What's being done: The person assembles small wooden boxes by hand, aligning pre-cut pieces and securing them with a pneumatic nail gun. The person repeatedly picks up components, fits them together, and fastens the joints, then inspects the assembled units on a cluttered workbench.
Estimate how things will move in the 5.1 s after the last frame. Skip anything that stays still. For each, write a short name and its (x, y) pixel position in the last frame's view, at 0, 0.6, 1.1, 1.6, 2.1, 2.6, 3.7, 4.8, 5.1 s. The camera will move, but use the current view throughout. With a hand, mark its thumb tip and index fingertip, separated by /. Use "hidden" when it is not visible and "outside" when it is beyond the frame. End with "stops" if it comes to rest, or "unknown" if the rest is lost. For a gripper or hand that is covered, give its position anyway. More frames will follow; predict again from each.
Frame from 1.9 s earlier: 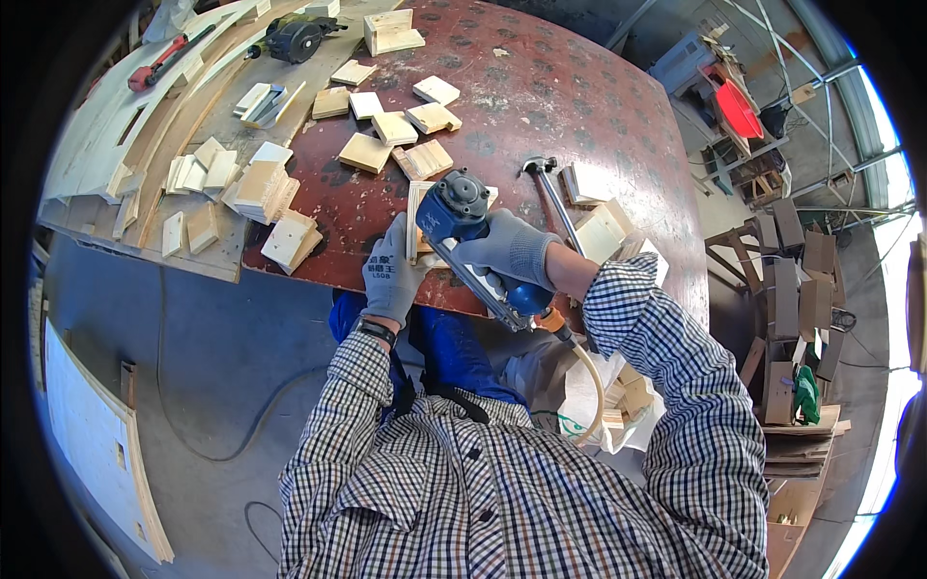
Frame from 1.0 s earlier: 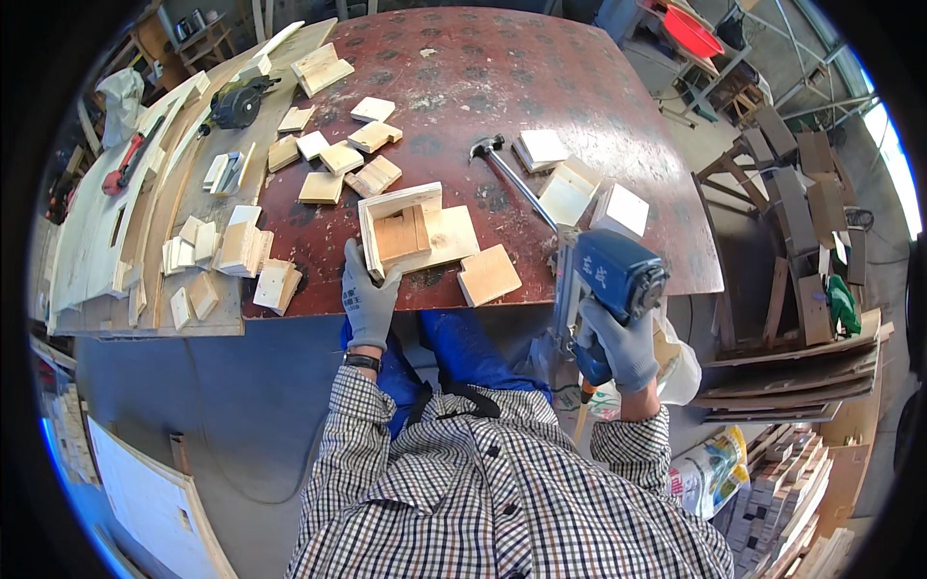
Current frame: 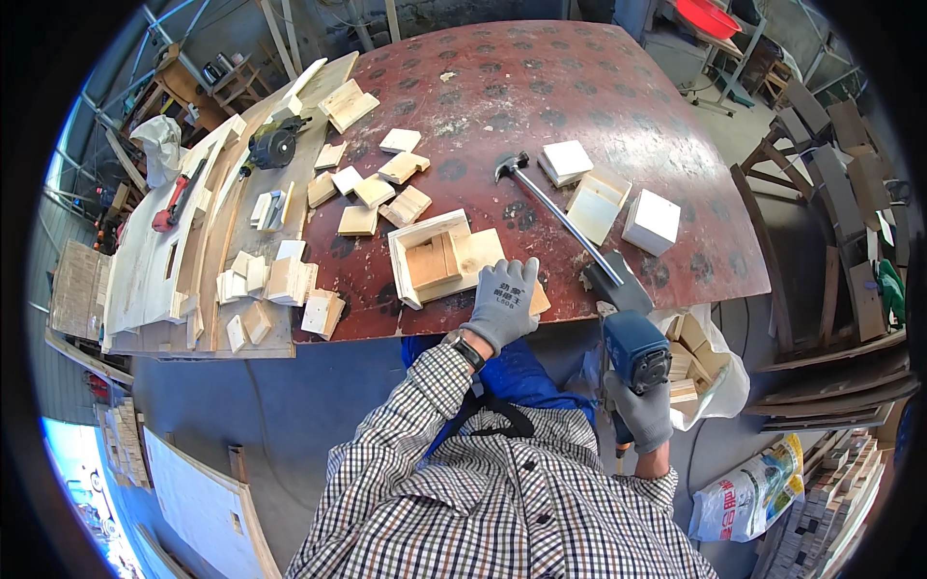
blue pneumatic nail gun: (633, 356) (632, 356) (643, 354) (646, 359) (626, 353) (633, 354) (519, 261) (484, 215) (486, 217)
wooden box assembly: (442, 261) (442, 261) (442, 261) (442, 261) (441, 252) (437, 253) (425, 248) (416, 247) (426, 254)
pinkish plywood square: (530, 297) (442, 249) (532, 312) (535, 262) (535, 262) (535, 262) hidden hidden hidden
left hand: (533, 314)/(532, 260) (450, 279)/(443, 222) (530, 333)/(550, 275) (463, 290)/(453, 257) (445, 279)/(416, 265) (436, 286)/(379, 243) (443, 283)/(420, 268) (450, 283)/(411, 253) (451, 283)/(404, 254)
right hand: (611, 379)/(612, 369) (612, 376)/(613, 367) (618, 375)/(623, 358) (620, 381)/(628, 361) (604, 374)/(611, 356) (607, 377)/(615, 356) (508, 284)/(511, 285) (468, 238)/(481, 239) (470, 235)/(486, 239)

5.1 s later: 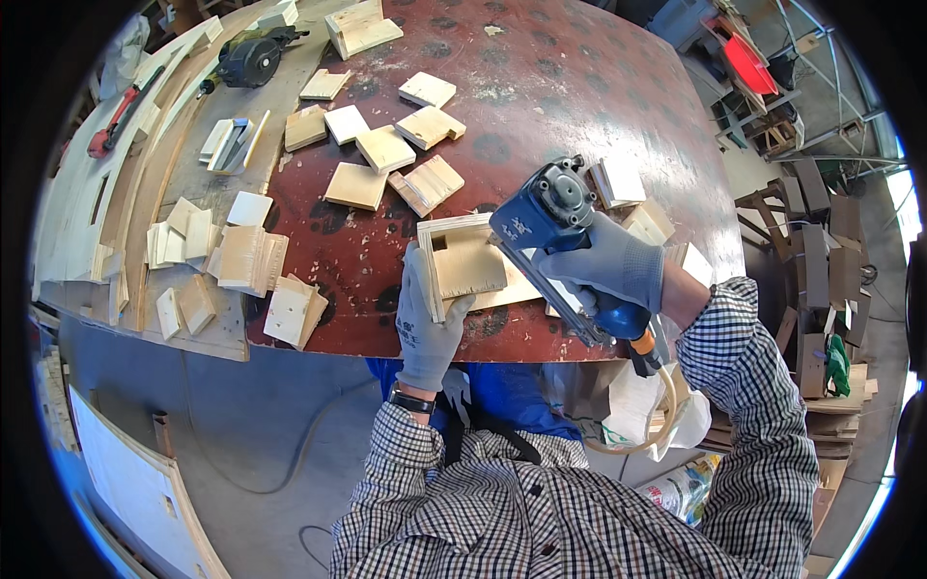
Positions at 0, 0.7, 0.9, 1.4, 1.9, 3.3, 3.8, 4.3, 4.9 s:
blue pneumatic nail gun: (562, 243) (562, 247) (541, 274) (525, 271) (518, 273) (688, 422) (681, 419) (679, 417) (675, 409)
wooden box assembly: (466, 266) (468, 266) (455, 264) (444, 268) (438, 271) (540, 295) stops
pale rough-edged plywood square: (469, 266) (469, 265) (453, 264) (450, 268) (446, 272) (455, 256) (455, 256) hidden hidden
pinkish plywood square: hidden hidden hidden hidden hidden (579, 285) (576, 339) (484, 257) (467, 257)
left hand: (467, 293)/(417, 247) (474, 291)/(419, 246) (471, 289)/(416, 244) (476, 291)/(419, 244) (474, 296)/(417, 250) (568, 321)/(584, 274) (555, 354)/(584, 313) (468, 285)/(484, 212) (457, 292)/(440, 237)
right hand: (545, 265)/(545, 265) (539, 265)/(547, 276) (518, 291)/(516, 286) (510, 294)/(507, 285) (507, 296)/(508, 289) (672, 428)/(671, 423) (662, 429)/(659, 424) (658, 427)/(654, 424) (654, 422)/(651, 416)

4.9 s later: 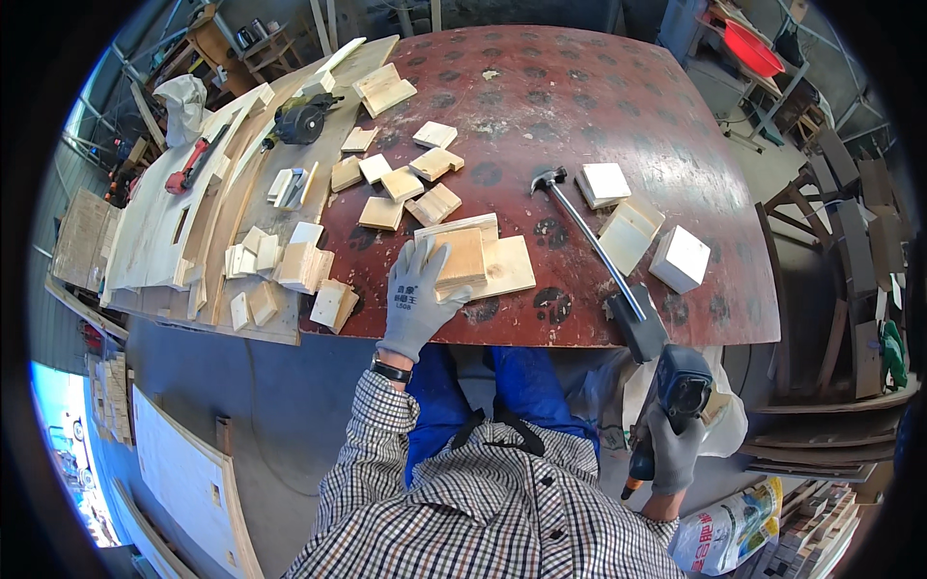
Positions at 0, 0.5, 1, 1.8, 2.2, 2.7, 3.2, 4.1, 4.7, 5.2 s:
blue pneumatic nail gun: (676, 398) (567, 332) (574, 269) (574, 255) stops
rough-edged plywood square: hidden hidden hidden hidden hidden (323, 272) (323, 272) (322, 267) (447, 250) (455, 261)
stack of plywood squares: (303, 268) (303, 268) (303, 268) (303, 268) (300, 267) (252, 277) (272, 270) stops
left hand: (461, 290)/(441, 244) (464, 285)/(446, 246) (471, 292)/(449, 253) (392, 295)/(329, 273) (313, 278)/(275, 261) (274, 279)/(232, 277) (325, 273)/(300, 256) (332, 273)/(315, 251) (442, 283)/(445, 217) (450, 287)/(458, 224)
right hand: (653, 412)/(652, 407) (562, 356)/(586, 311) (559, 294)/(591, 262) (568, 298)/(590, 249) (516, 325)/(522, 283) (513, 326)/(516, 290) (506, 326)/(508, 291) (488, 322)/(495, 292) stops

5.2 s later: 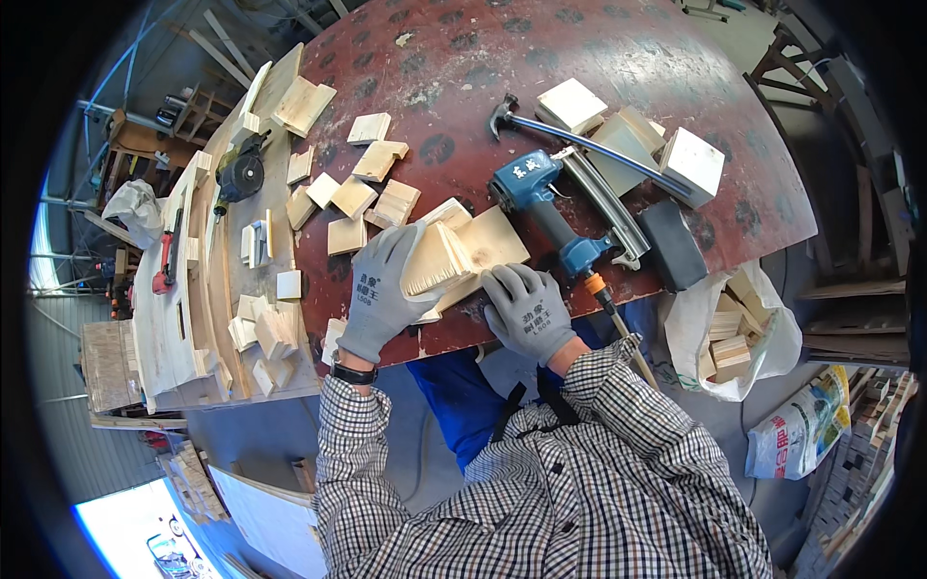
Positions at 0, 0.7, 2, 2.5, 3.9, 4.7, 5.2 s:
wooden box assembly: (466, 256) (442, 264) (431, 257) (425, 251) (442, 262) (444, 273) (436, 273)
rough-edged plywood square: (432, 261) (436, 265) (442, 273) (443, 294) (460, 265) (364, 244) (318, 300)
left hand: (438, 290)/(416, 223) (443, 305)/(387, 272) (447, 305)/(396, 280) (441, 316)/(400, 296) (475, 312)/(418, 290) (475, 305)/(432, 288) (481, 313)/(437, 293)
right hand: (494, 309)/(489, 276) (499, 314)/(493, 273) (476, 295)/(467, 247) (481, 311)/(464, 268) (482, 291)/(463, 222) (387, 268)/(359, 217) (357, 274)/(357, 254)

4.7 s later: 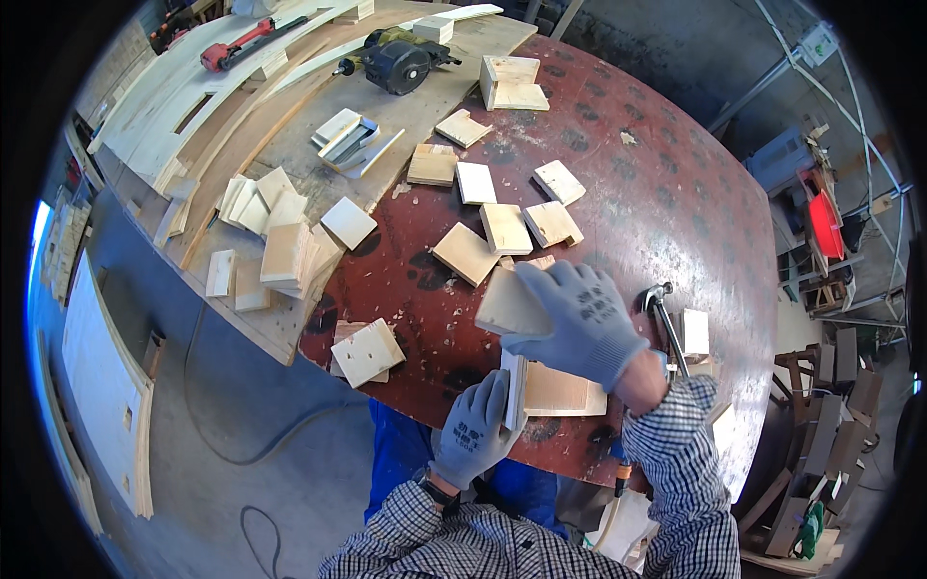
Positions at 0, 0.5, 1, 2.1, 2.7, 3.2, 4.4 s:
rough-edged plywood square: (514, 303) (393, 287) stops
striped notched wood block: (539, 265) (539, 265) (539, 265) (539, 265) (537, 266) (602, 247) (538, 256)
pale notched wood block: (552, 224) (552, 224) (552, 224) (467, 200) (469, 209) stops
right hand: (514, 344)/(529, 272) (443, 293)/(452, 271) (582, 203)/(590, 198) (511, 187)/(510, 189) (550, 292)/(541, 247) (643, 218)/(580, 234) (537, 277)/(543, 234)

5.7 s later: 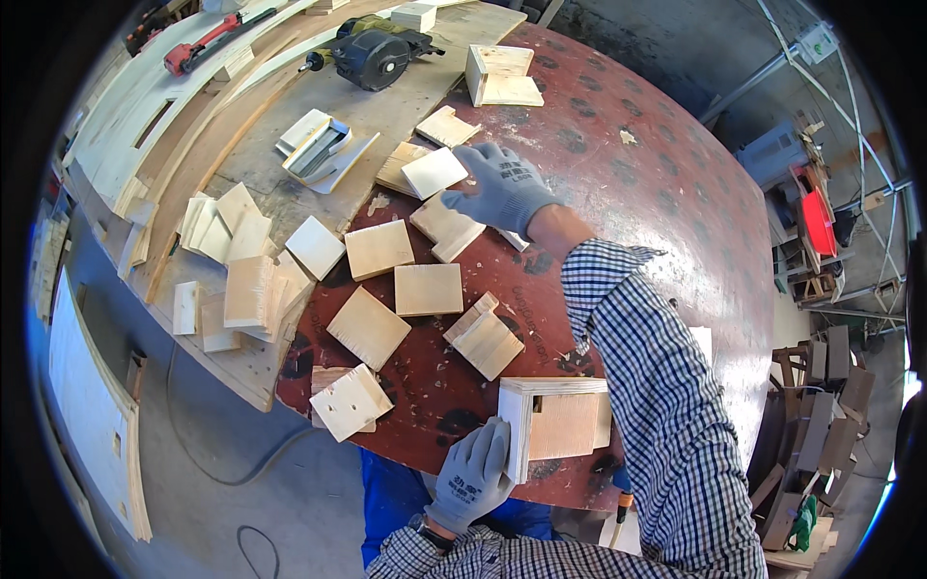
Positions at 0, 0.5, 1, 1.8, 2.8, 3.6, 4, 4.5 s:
wooden box assembly: (552, 420) (554, 420) (548, 422) (564, 409) (543, 385) (498, 313) (516, 337) (542, 374)
small white wood block: (433, 172) (468, 158) (478, 169) (497, 190) stops
thick tan wood block: (400, 168) (400, 168) (401, 171) (446, 220) stops
left hand: (516, 460)/(501, 427) (519, 462)/(506, 428) (519, 463)/(508, 429) (526, 449)/(514, 412) (500, 417)/(490, 387) (456, 351)/(445, 312) (476, 374)/(461, 339) (499, 406)/(486, 374)
right hand: (444, 203)/(464, 154) (483, 165)/(482, 179) (418, 193)/(430, 147) (530, 162)/(534, 160) outside outside outside outside

